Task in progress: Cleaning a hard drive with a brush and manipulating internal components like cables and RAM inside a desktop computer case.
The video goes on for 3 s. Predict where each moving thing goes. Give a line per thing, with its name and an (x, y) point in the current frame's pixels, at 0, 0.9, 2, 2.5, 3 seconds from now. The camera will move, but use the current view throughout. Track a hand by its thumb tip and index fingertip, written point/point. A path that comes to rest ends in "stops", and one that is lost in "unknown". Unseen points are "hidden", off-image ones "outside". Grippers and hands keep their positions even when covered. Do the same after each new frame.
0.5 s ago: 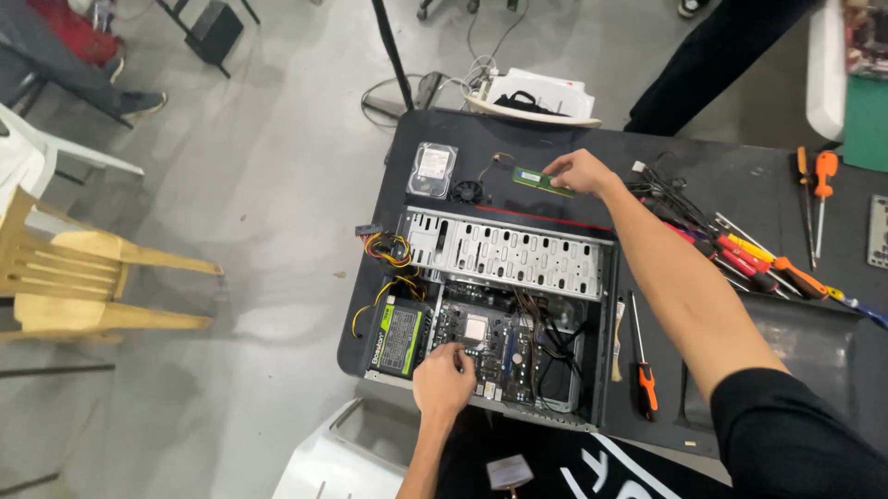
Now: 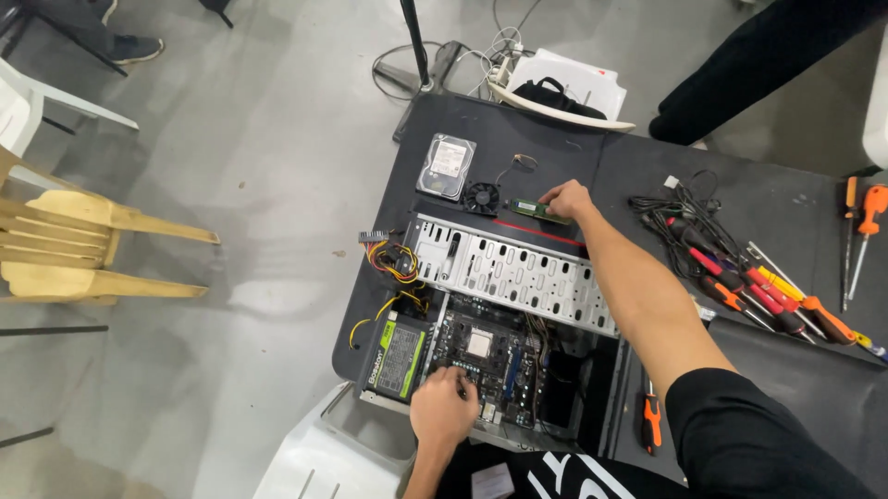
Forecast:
screwdriver with orange and black handle: (651, 405) (651, 405) (680, 395) (541, 419) (481, 384)
left hand: (465, 381)/(464, 378) (487, 409)/(468, 414) (476, 391)/(463, 409) outside outside
right hand: (548, 208)/(540, 201) (706, 407)/(709, 402) (678, 393)/(674, 376) (530, 404)/(518, 397) (465, 376)/(465, 378)

